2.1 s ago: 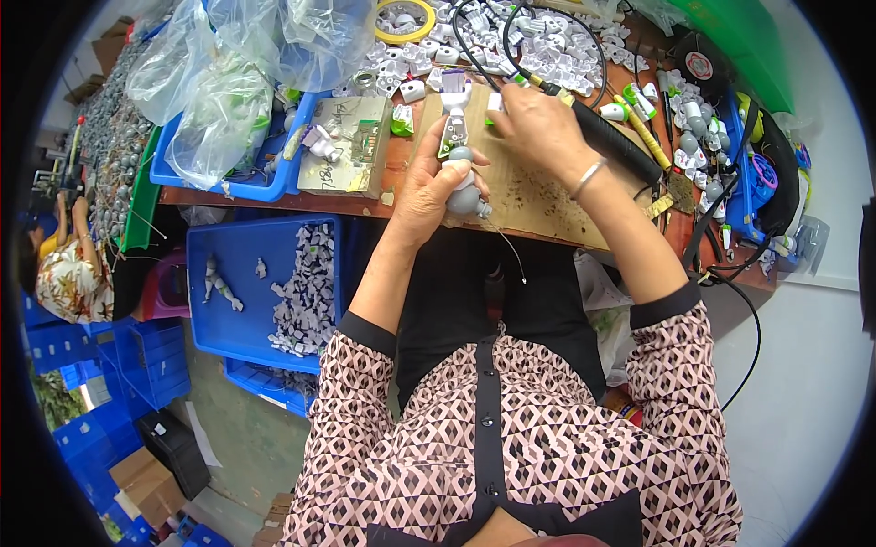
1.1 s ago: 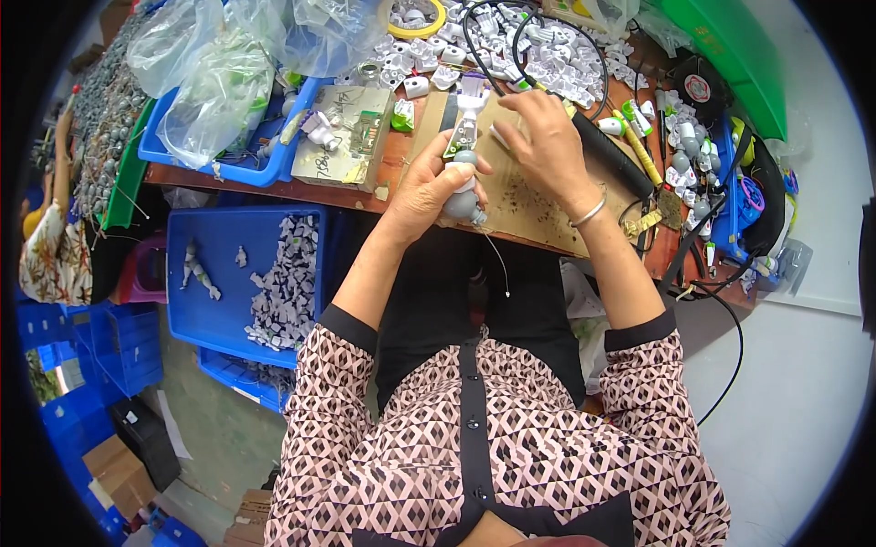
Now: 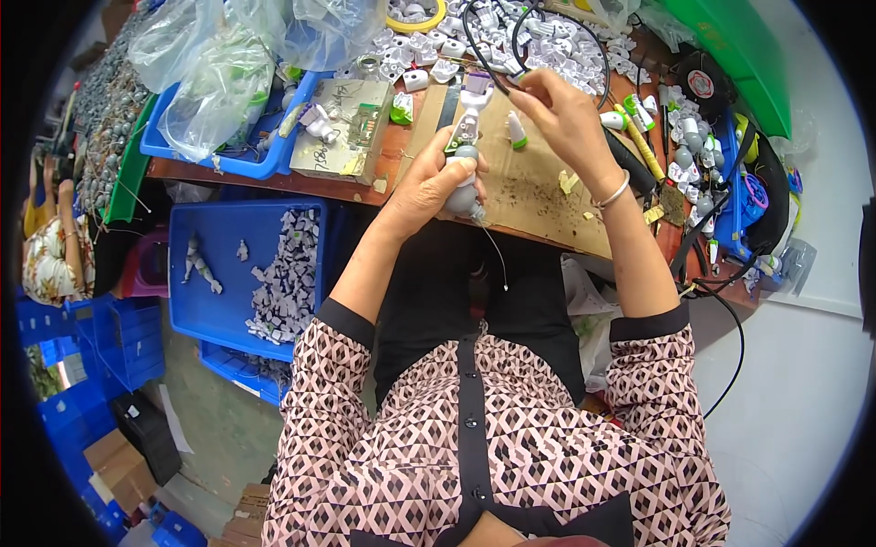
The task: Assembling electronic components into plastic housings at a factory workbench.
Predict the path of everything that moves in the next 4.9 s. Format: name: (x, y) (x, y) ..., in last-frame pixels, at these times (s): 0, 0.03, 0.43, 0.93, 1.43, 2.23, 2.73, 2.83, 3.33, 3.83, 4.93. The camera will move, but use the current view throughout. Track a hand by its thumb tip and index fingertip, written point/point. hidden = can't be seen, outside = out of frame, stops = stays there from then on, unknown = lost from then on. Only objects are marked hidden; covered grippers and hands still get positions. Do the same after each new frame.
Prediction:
white and purple toy hand: (476, 90) (476, 90) (474, 91) (480, 93) (526, 105) (517, 135) (511, 140) (510, 143) hidden hidden (508, 133)
right hand: (514, 98)/(525, 89) (513, 109)/(525, 99) (506, 129)/(517, 121) (485, 112)/(479, 100) (507, 120)/(503, 109) (483, 135)/(490, 141) (474, 135)/(489, 145) (475, 135)/(486, 145) (503, 138)/(486, 127) (505, 140)/(494, 132) (480, 139)/(489, 133)

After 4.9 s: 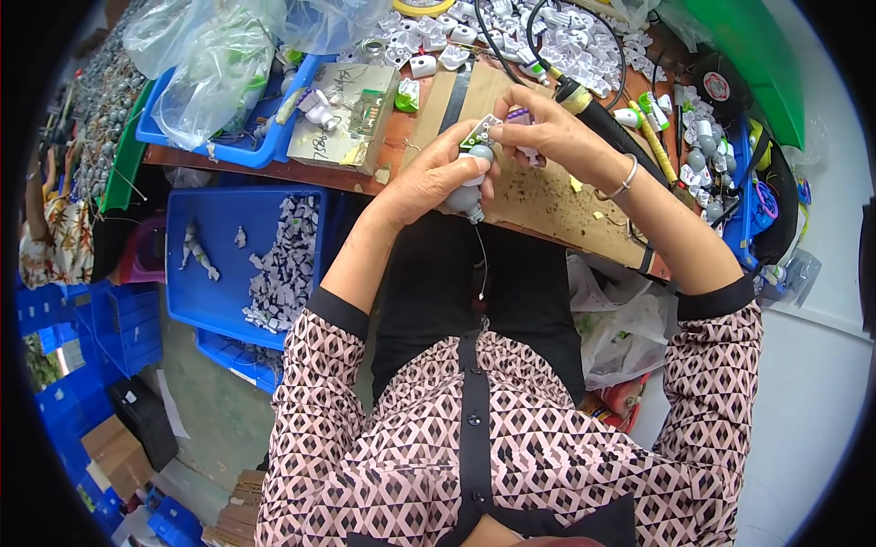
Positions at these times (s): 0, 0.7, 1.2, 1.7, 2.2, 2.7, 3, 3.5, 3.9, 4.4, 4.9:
white and purple toy hand: (520, 126) (514, 130) (515, 118) (516, 108) (515, 121) (514, 135) (510, 133) (529, 115) (519, 105) (509, 96) (504, 97)
left hand: (488, 160)/(499, 132) (475, 128)/(489, 139) (491, 132)/(502, 130) (486, 116)/(496, 128) (494, 143)/(497, 131) (487, 152)/(492, 136) (484, 148)/(488, 136) (473, 140)/(484, 139) (477, 142)/(488, 139) (480, 144)/(490, 142) (486, 144)/(494, 140)
right hand: (491, 131)/(501, 124) (485, 132)/(488, 131) (493, 123)/(497, 123) (494, 116)/(499, 115) (486, 128)/(478, 120) (483, 134)/(491, 136) (482, 134)/(488, 135) (510, 128)/(498, 107) (505, 94)/(502, 98) (489, 117)/(493, 103) (495, 120)/(498, 103)

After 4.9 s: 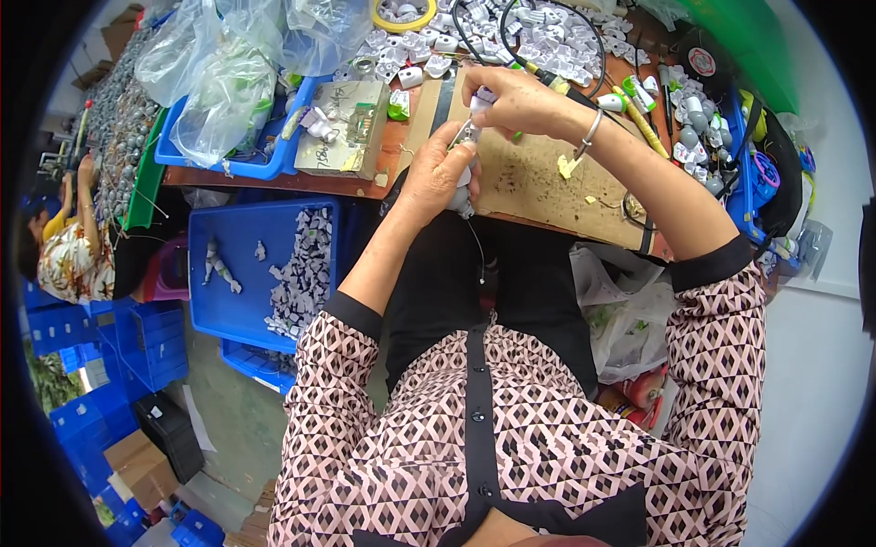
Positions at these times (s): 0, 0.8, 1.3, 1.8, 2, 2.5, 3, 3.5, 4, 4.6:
gray toy arm with wire: (464, 167) (448, 144) (453, 146) (458, 148) (467, 151) (469, 154) (473, 153) (472, 156) (474, 157) (455, 153)
white and purple toy hand: (483, 98) (420, 79) (433, 77) (443, 78) (462, 81) (463, 82) (465, 81) (465, 82) (474, 85) (501, 95)
white shell cover with green stripe: (516, 134) (516, 134) (502, 125) (481, 114) (469, 125) (462, 128) (463, 128) (460, 128) (451, 135) (456, 136)
left hand: (471, 144)/(480, 140) (438, 128)/(445, 106) (465, 147)/(460, 115) (473, 150)/(464, 112) (484, 156)/(469, 113) (488, 158)/(470, 120) (489, 157)/(471, 119) (488, 156)/(469, 118) (484, 161)/(469, 112) (476, 165)/(478, 115)
right hand: (478, 120)/(478, 104) (448, 181)/(464, 149) (505, 120)/(519, 116) (484, 116)/(497, 118) (477, 119)/(481, 124) (475, 122)/(477, 124) (480, 119)/(483, 122) (474, 119)/(484, 121) (469, 116)/(456, 112) (480, 119)/(463, 109)

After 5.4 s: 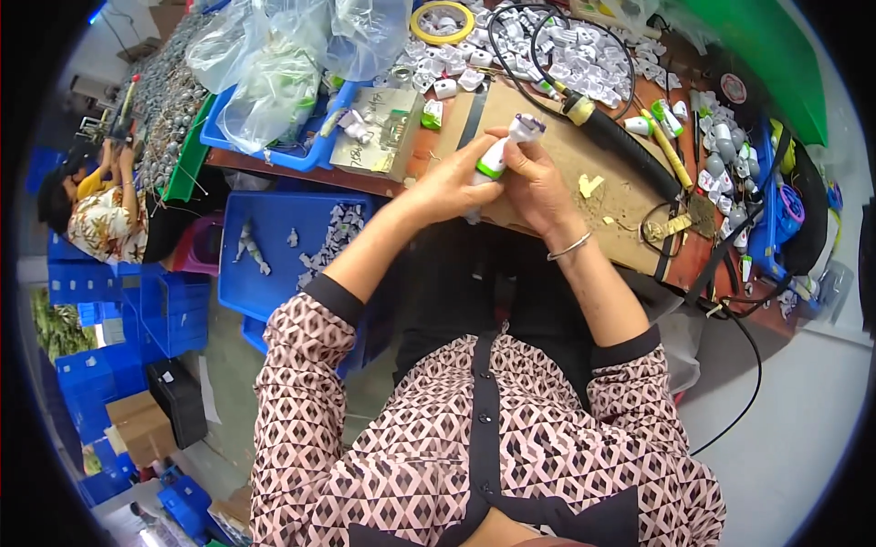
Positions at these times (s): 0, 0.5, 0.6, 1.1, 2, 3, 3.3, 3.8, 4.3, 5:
gray toy arm with wire: (485, 175) (465, 189) (464, 197) (465, 210) (457, 205) (441, 213) (439, 196) (431, 206) (429, 205) (451, 183)
white and purple toy hand: (526, 129) (540, 175) (532, 182) (530, 199) (529, 195) (453, 139) (445, 121) (444, 145) (439, 146) (455, 117)
white shell cover with green stripe: (495, 157) (494, 183) (491, 193) (489, 206) (482, 197) (448, 176) (444, 164) (438, 182) (435, 182) (453, 156)
black electric screwdriver: (626, 148) (626, 148) (626, 148) (626, 148) (626, 148) (615, 133) (678, 102) (541, 25) (506, 21) (540, 8)
left hand: (498, 186)/(503, 149) (504, 193)/(490, 176) (502, 201)/(486, 188) (499, 214)/(483, 202) (492, 204)/(482, 189) (431, 159)/(462, 188) (429, 145)/(461, 173) (428, 163)/(451, 193) (424, 163)/(451, 194) (445, 143)/(472, 159)
right hand: (515, 138)/(495, 129) (520, 181)/(523, 180) (518, 183)/(517, 186) (510, 204)/(515, 196) (516, 204)/(518, 187) (614, 142)/(624, 108) (670, 37)/(668, 16) outside outside outside

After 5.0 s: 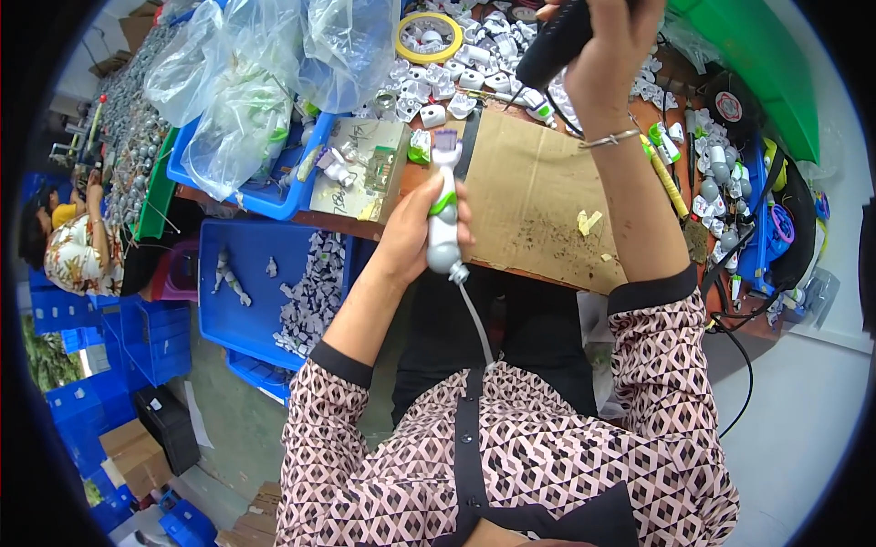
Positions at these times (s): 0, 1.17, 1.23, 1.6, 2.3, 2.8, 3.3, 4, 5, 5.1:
gray toy arm with wire: (443, 222) (477, 215) (477, 214) (472, 219) (473, 215) (434, 226) (456, 250) (441, 222) (407, 251) (402, 252)
white and purple toy hand: (446, 148) (486, 143) (486, 142) (484, 144) (480, 149) (495, 161) (498, 162) (408, 142) (351, 201) (346, 200)
white shell cover with green stripe: (445, 191) (480, 181) (480, 180) (473, 187) (476, 178) (455, 203) (474, 211) (426, 187) (382, 231) (376, 230)
black electric screwdriver: (561, 38) (545, 93) (549, 90) (536, 82) (517, 86) (589, 162) (605, 174) stops
left hand: (437, 178)/(465, 193) (499, 196)/(498, 181) (499, 194)/(499, 181) (493, 198)/(495, 193) (487, 192)/(492, 177) (469, 233)/(459, 187) (447, 213)/(476, 203) (415, 199)/(439, 169) (397, 248)/(395, 211) (389, 244)/(390, 208)
right hand: outside (534, 64)/(549, 15) (529, 75)/(525, 34) (491, 127)/(474, 100) outside (572, 172)/(581, 132) (525, 185)/(514, 162) (547, 186)/(535, 186) (436, 174)/(436, 181) (428, 174)/(429, 180)

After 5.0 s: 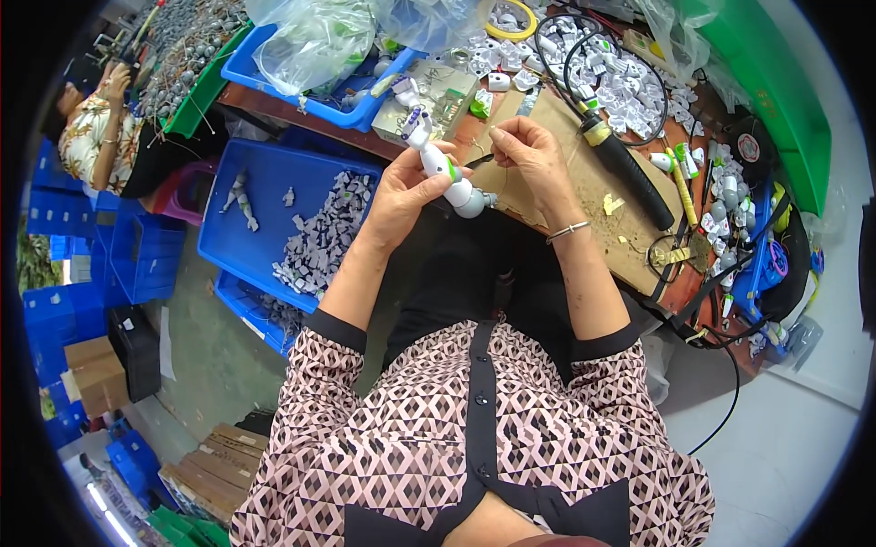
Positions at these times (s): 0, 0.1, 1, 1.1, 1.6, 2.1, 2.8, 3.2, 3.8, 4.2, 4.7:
gray toy arm with wire: (454, 185) (451, 184) (429, 139) (428, 139) (428, 139) (427, 139) (434, 134) (495, 110) (494, 111) (493, 110) (487, 109)
white and purple toy hand: (416, 127) (413, 125) (384, 80) (384, 79) (384, 78) (386, 79) (389, 81) (442, 61) (443, 59) (443, 59) (431, 60)
white shell cover with green stripe: (437, 161) (432, 158) (405, 111) (407, 111) (407, 110) (406, 111) (411, 109) (474, 88) (474, 87) (473, 87) (464, 89)
left hand: (448, 178)/(452, 148) (443, 173)/(448, 144) (412, 116)/(420, 97) (412, 116)/(422, 98) (413, 116)/(423, 99) (412, 114)/(422, 98) (430, 101)/(427, 94) (447, 82)/(475, 92) (480, 114)/(475, 88) (478, 114)/(473, 88) (475, 111)/(468, 81)
right hand: (494, 128)/(491, 136) (488, 126)/(485, 133) (474, 105)/(481, 106) (474, 105)/(481, 103) (476, 109)/(484, 104) (472, 105)/(474, 116) (469, 103)/(482, 99) (495, 119)/(498, 98) (500, 118)/(482, 108) (499, 116)/(479, 107) (483, 123)/(480, 105)

